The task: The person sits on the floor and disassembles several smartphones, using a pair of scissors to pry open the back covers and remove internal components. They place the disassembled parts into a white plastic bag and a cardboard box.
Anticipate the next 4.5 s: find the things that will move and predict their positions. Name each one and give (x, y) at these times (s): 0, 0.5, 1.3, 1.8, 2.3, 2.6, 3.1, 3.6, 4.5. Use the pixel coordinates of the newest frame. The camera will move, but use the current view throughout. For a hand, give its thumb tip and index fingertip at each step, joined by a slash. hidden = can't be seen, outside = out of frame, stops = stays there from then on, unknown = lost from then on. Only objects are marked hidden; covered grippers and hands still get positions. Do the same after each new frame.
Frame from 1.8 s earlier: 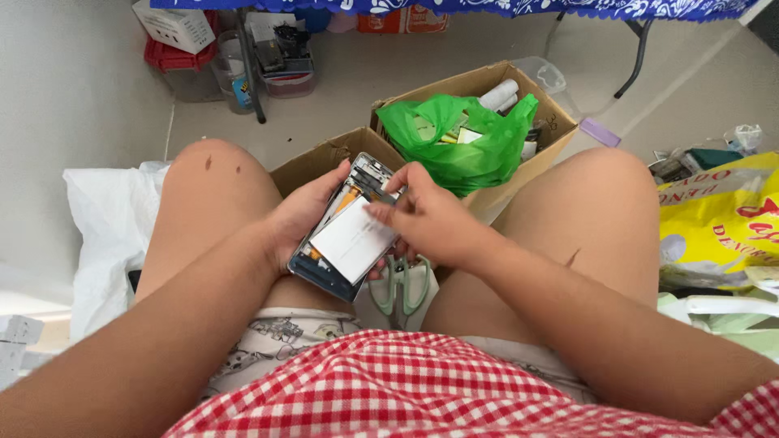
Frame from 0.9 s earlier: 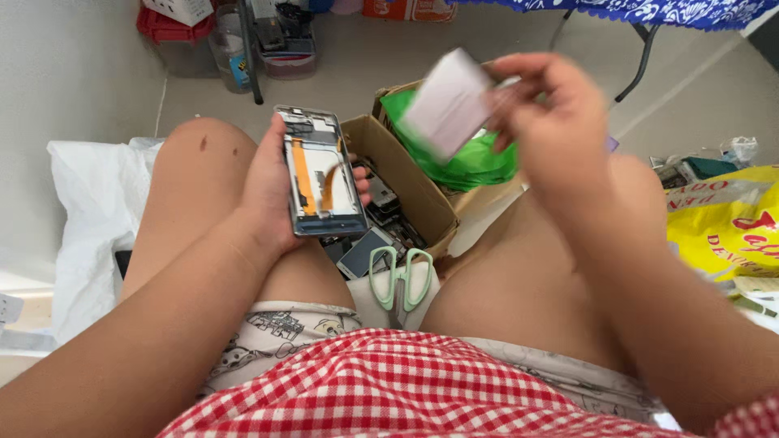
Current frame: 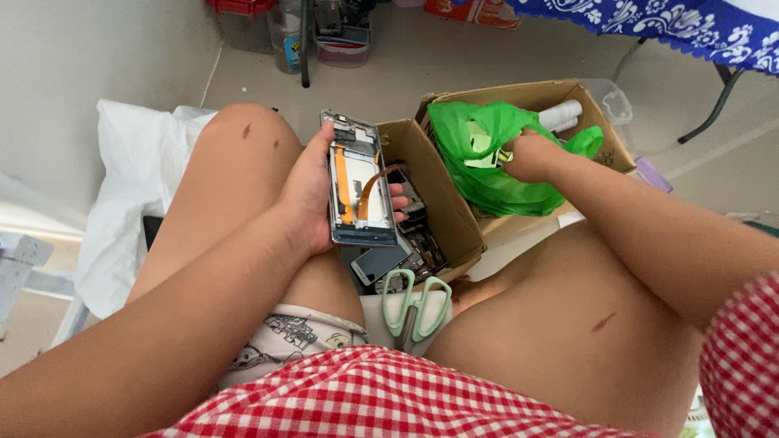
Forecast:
opened phone with orange ribbon cables: (358, 179) (320, 144) (264, 166) (284, 148) (255, 147) (250, 105) (201, 130) (150, 149) (230, 141)
left hand: (325, 122)/(391, 160) (241, 81)/(319, 93) (259, 92)/(226, 103) (273, 73)/(254, 167) (159, 33)/(242, 118) (161, 69)/(230, 61) (116, 105)/(151, 24) outside/(182, 62) (163, 249)/(157, 249)
right hand: (500, 171)/(502, 153) (360, 173)/(343, 193) (297, 235)/(274, 244) (314, 231)/(278, 237) (307, 209)/(273, 201) (311, 175)/(302, 148) (285, 200)/(286, 109) (244, 258)/(261, 95) (300, 145)/(268, 162)

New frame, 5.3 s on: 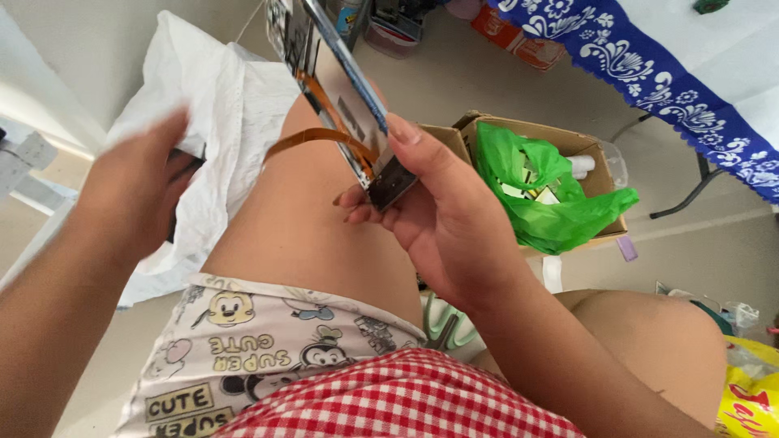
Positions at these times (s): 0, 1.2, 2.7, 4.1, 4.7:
opened phone with orange ribbon cables: (338, 95) (317, 121) (315, 110) hidden hidden
white plastic sack: (201, 140) (201, 140) (182, 173) (214, 113) (230, 143)
left hand: (173, 164)/(181, 127) (309, 18)/outside (159, 253)/(161, 238) (68, 11)/outside (175, 88)/(158, 73)
right hand: (414, 129)/(361, 125) (404, 150)/(336, 148) (411, 115)/(329, 114) (293, 50)/(296, 43) (330, 50)/(341, 59)

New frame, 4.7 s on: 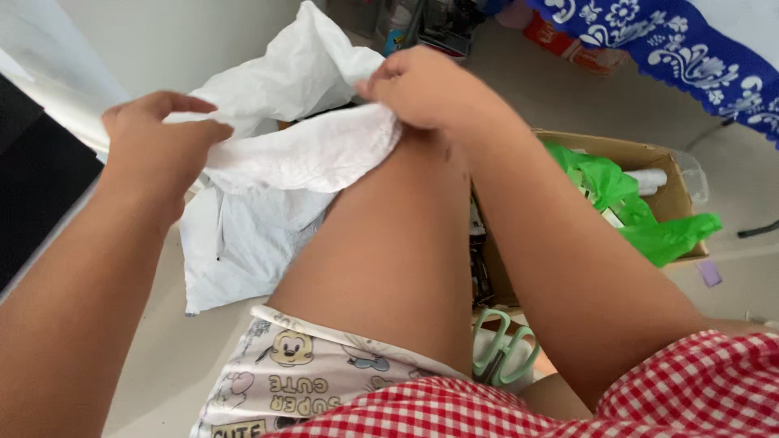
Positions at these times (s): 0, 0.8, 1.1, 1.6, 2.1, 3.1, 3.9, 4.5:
white plastic sack: (274, 164) (252, 96) stops
stack of dismantled phones: hidden (461, 208) (465, 195) (459, 206) (453, 220) (440, 218) (457, 154) (449, 145)
left hand: (227, 133)/(212, 119) (523, 80)/(514, 74) (513, 121)/(505, 119) (492, 158)/(481, 160) (489, 181)/(480, 177) (484, 166)/(472, 168) (490, 122)/(492, 140) (479, 100)/(483, 122)
right hand: (373, 86)/(383, 92) (490, 226)/(484, 234) (479, 218)/(477, 239) (468, 209)/(467, 224) (464, 209)/(457, 212) (446, 211)/(440, 216) (475, 223)/(462, 232) (447, 217)/(443, 216)

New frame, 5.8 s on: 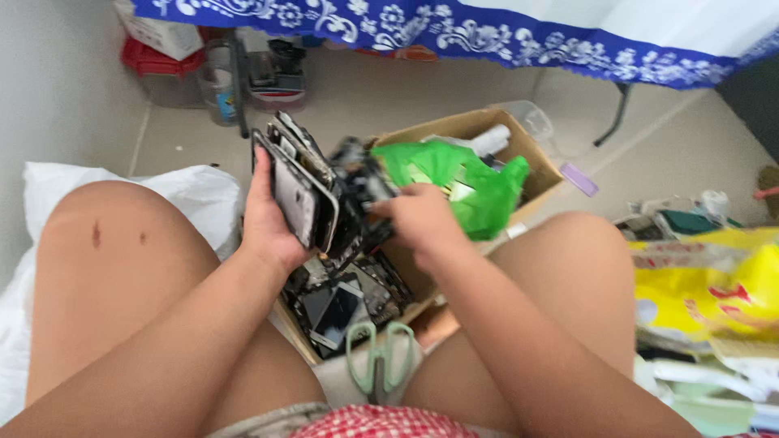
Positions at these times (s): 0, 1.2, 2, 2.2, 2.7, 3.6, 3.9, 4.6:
stack of dismantled phones: (302, 192) (295, 218) (313, 219) (310, 215) (307, 215) (306, 203) (308, 208) (309, 212)
black phone battery: hidden hidden hidden (376, 200) (421, 186) hidden hidden hidden
opened phone with black battery and orange tab: hidden (328, 209) (350, 216) (347, 203) (344, 202) (349, 195) (376, 189) (390, 184)
left hand: (258, 145)/(306, 151) (230, 187)/(292, 182) (246, 186)/(318, 177) (241, 182)/(309, 175) (233, 186)/(307, 179) (239, 172)/(302, 168) (246, 175)/(313, 167) (272, 172)/(312, 173)
right hand: (379, 207)/(384, 199) (332, 199)/(327, 215) (346, 203)/(347, 212) (380, 193)/(371, 214) (435, 167)/(406, 175) (449, 153)/(444, 158) (390, 186)/(387, 199) (408, 179)/(395, 174)

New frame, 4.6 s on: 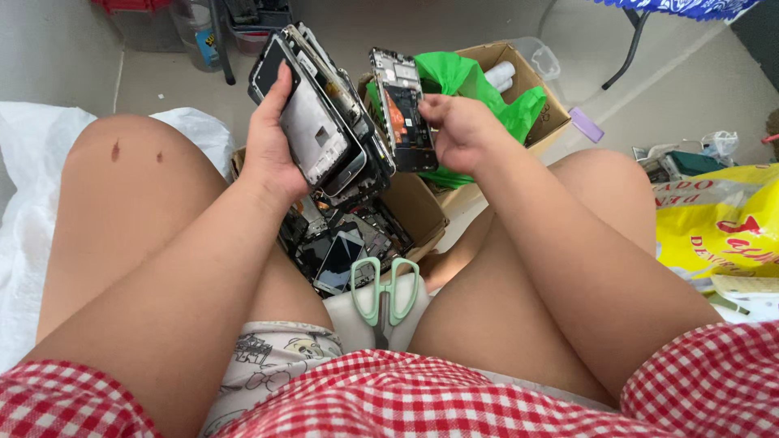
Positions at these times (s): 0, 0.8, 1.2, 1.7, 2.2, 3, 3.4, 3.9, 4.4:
stack of dismantled phones: (319, 119) (334, 132) (339, 134) (343, 146) (344, 148) (332, 139) (332, 139) (332, 140) (340, 141)
opened phone with black battery and orange tab: (403, 109) (387, 98) (385, 98) (374, 103) (363, 97) (361, 96) (357, 96) (361, 98) (366, 104)
left hand: (282, 65)/(325, 75) (339, 97)/(355, 101) (345, 96)/(363, 107) (344, 87)/(368, 100) (339, 97)/(358, 105) (334, 92)/(350, 98) (333, 91)/(346, 97) (338, 93)/(347, 97) (315, 70)/(358, 95)
right hand: (423, 104)/(409, 99) (402, 101)/(391, 77) (399, 106)/(396, 69) (371, 135)/(389, 54) (372, 135)/(380, 123) (380, 125)/(385, 69) (372, 127)/(377, 96) (360, 135)/(369, 92) (383, 122)/(378, 78)

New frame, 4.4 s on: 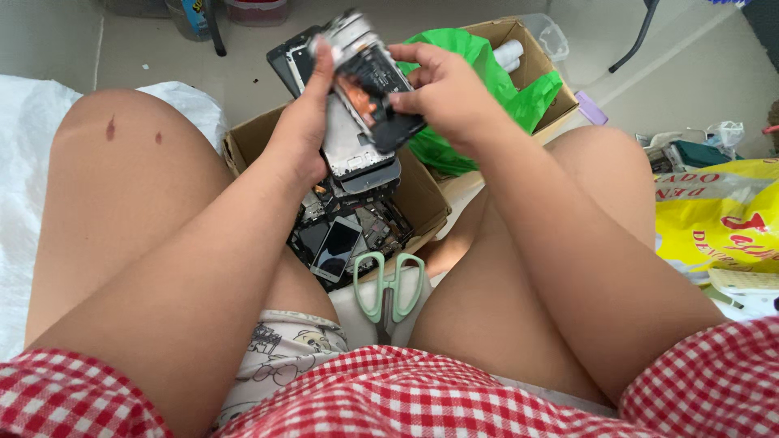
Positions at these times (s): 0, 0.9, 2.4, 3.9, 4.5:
stack of dismantled phones: (343, 122) (383, 190) (360, 125) (359, 130) (356, 125)
opened phone with black battery and orange tab: (371, 83) (426, 155) (382, 102) (382, 103) (380, 97)
left hand: (318, 44)/(363, 73) (394, 112)/(418, 138) (366, 80)/(367, 84) (362, 80)/(374, 87) (360, 77)/(366, 83)
right hand: (389, 103)/(384, 55) (426, 114)/(406, 110) (403, 85)/(416, 82) (417, 75)/(424, 85) (408, 96)/(417, 65)

